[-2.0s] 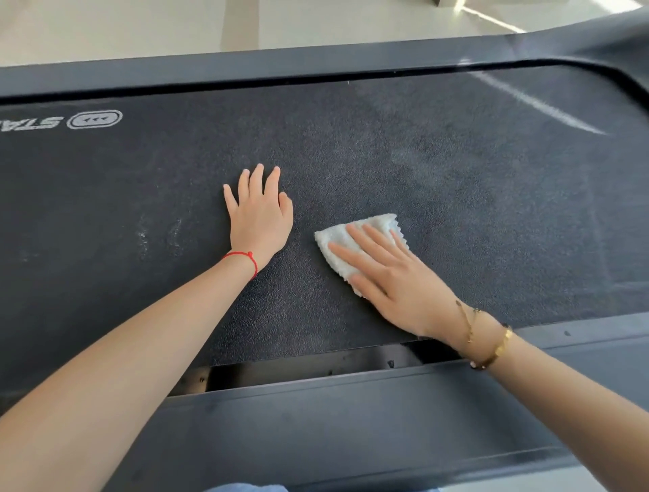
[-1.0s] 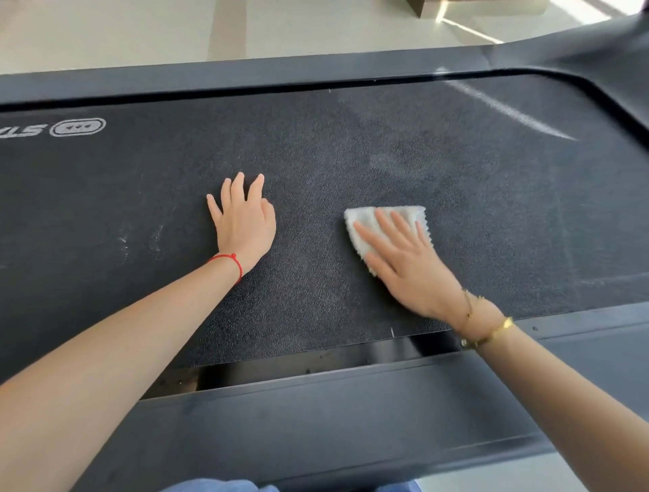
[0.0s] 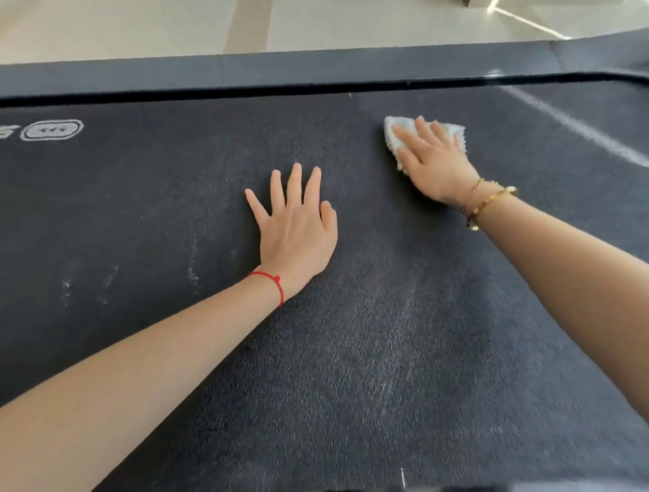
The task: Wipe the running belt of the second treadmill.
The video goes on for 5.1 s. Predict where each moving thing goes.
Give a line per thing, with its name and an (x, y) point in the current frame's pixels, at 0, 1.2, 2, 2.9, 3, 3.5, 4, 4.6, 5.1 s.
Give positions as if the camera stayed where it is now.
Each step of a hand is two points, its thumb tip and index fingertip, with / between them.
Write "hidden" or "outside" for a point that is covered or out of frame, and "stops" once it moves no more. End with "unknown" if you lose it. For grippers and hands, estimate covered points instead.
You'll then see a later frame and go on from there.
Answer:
white cleaning cloth: (423, 141) (444, 188) (389, 345) (487, 252) (487, 259) (494, 234) (478, 132) (473, 95) (519, 177)
left hand: (323, 201)/(313, 165) (321, 201)/(312, 168) (321, 211)/(314, 177) (378, 198)/(370, 162) (390, 194)/(381, 157) (405, 181)/(392, 150) stops
right hand: (403, 148)/(399, 126) (425, 198)/(417, 170) (381, 389)/(353, 337) (481, 274)/(461, 232) (475, 284)/(455, 241) (494, 250)/(466, 214) (465, 140)/(453, 119) (456, 101)/(448, 88) (520, 189)/(497, 163)

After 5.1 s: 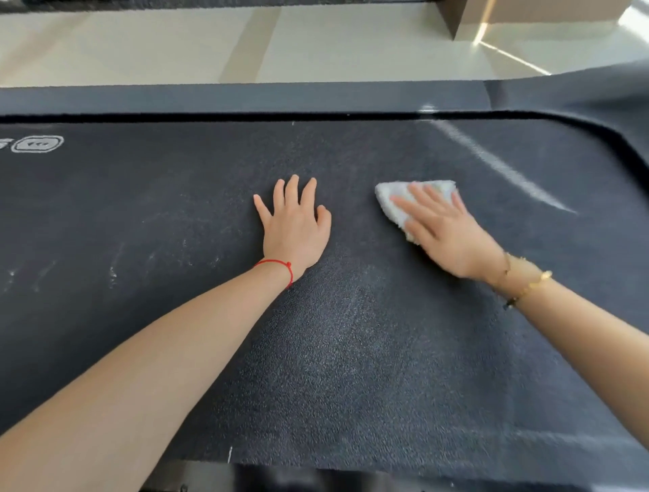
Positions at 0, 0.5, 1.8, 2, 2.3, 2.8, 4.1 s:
white cleaning cloth: (415, 206) (404, 269) (394, 389) (499, 314) (447, 359) (505, 194) (483, 185)
left hand: (318, 205)/(310, 177) (320, 209)/(313, 182) (324, 266)/(319, 227) (336, 260)/(334, 221) (383, 244)/(378, 209) (397, 200)/(385, 172) (396, 199)/(386, 170)
right hand: (414, 217)/(399, 192) (396, 292)/(379, 256) (393, 429)/(372, 373) (481, 331)/(476, 288) (431, 390)/(414, 340) (481, 200)/(478, 177) (471, 194)/(459, 170)

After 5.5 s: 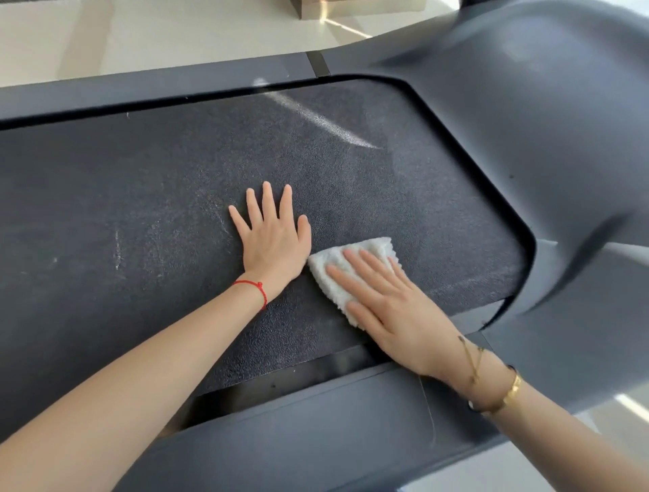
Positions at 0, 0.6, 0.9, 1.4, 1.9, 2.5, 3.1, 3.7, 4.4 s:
white cleaning cloth: (356, 276) (400, 271) (447, 247) (449, 206) (436, 168) (394, 107) (328, 104) (375, 158) (398, 170)
left hand: (301, 217)/(284, 186) (301, 217)/(285, 188) (301, 218)/(285, 187) (302, 220)/(286, 188) (311, 190)/(298, 163) (322, 161)/(307, 135) (321, 161)/(307, 133) (321, 163)/(309, 137) (322, 163)/(310, 138)
right hand: (352, 300)/(335, 260) (394, 290)/(382, 251) (423, 264)/(418, 229) (424, 214)/(425, 189) (420, 174)/(418, 159) (376, 113)/(375, 106) (316, 113)/(307, 98) (370, 170)/(357, 150) (388, 181)/(378, 159)

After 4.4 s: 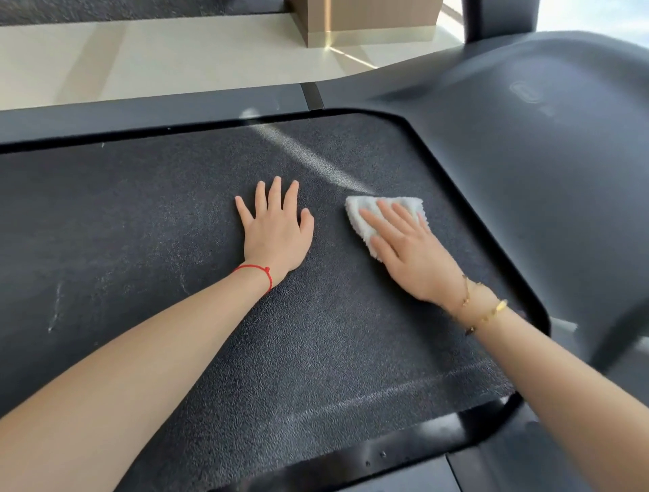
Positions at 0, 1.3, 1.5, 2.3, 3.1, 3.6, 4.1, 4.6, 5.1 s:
white cleaning cloth: (386, 223) (369, 171) (366, 224) (420, 265) (354, 360) (385, 297) (255, 324) (90, 310) (94, 292)
left hand: (303, 209)/(292, 180) (305, 208)/(293, 178) (301, 209)/(292, 181) (284, 258)/(276, 221) (282, 264)/(274, 226) (278, 280)/(270, 238) (159, 361)/(155, 307) (12, 356)/(17, 305) outside
right hand: (375, 236)/(365, 209) (354, 182)/(348, 164) (353, 241)/(342, 212) (402, 283)/(393, 248) (339, 399)/(319, 347) (365, 322)/(361, 271) (234, 354)/(214, 309) (48, 338)/(38, 295) (58, 309)/(63, 270)

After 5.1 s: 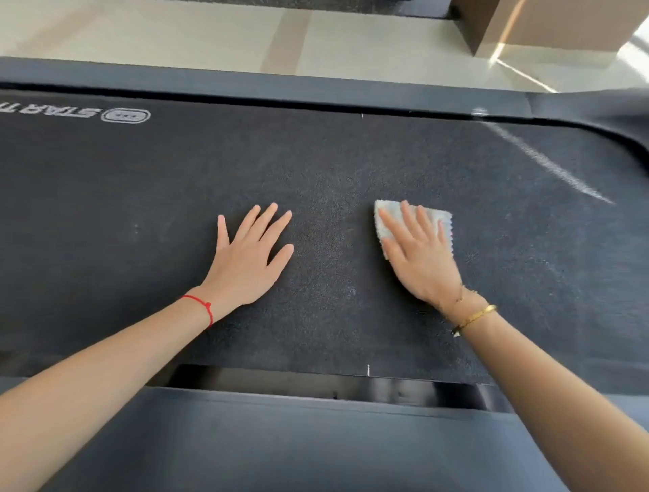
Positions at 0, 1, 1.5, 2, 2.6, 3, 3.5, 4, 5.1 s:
white cleaning cloth: (413, 229) (328, 250) (238, 266) (172, 247) (93, 233) (73, 262) (107, 224) (45, 207) (1, 202)
left hand: (288, 243)/(285, 209) (231, 266)/(236, 229) (152, 274)/(152, 237) (80, 260)/(80, 224) (14, 235)/(20, 201) (11, 236)/(18, 203) outside/(2, 202) outside outside
right hand: (388, 235)/(384, 208) (312, 258)/(309, 228) (220, 288)/(210, 255) (146, 263)/(140, 235) (74, 247)/(73, 218) (49, 280)/(53, 246) (81, 230)/(98, 203) (23, 221)/(31, 194) outside

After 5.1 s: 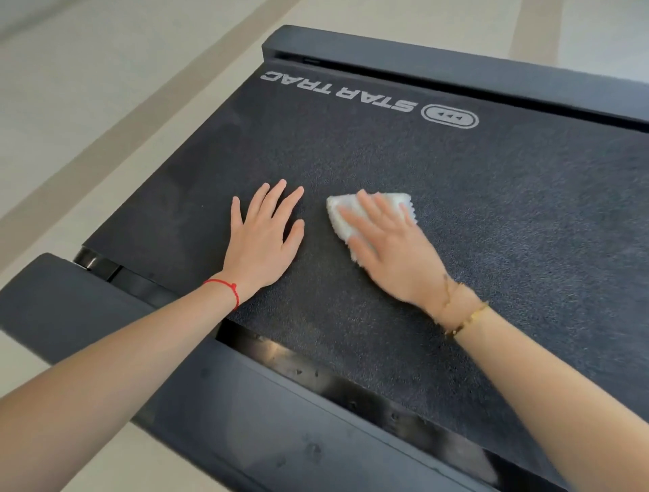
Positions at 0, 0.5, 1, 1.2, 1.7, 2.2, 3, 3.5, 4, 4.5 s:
white cleaning cloth: (371, 221) (371, 111) (415, 127) (359, 157) (308, 147) (308, 219) (250, 265) (373, 244) (405, 261) (311, 289)
left hand: (297, 219)/(297, 186) (298, 219)/(298, 184) (297, 218)/(286, 183) (292, 217)/(288, 182) (212, 189)/(217, 160) (207, 189)/(216, 161) (206, 191)/(216, 163) (211, 194)/(216, 164) (258, 211)/(263, 178) (256, 213)/(262, 180)
right hand: (357, 236)/(349, 204) (349, 114)/(348, 99) (395, 132)/(392, 115) (338, 164)/(334, 144) (283, 150)/(286, 130) (285, 225)/(296, 192) (225, 271)/(234, 235) (341, 236)/(359, 211) (381, 263)/(393, 231) (289, 306)/(293, 265)

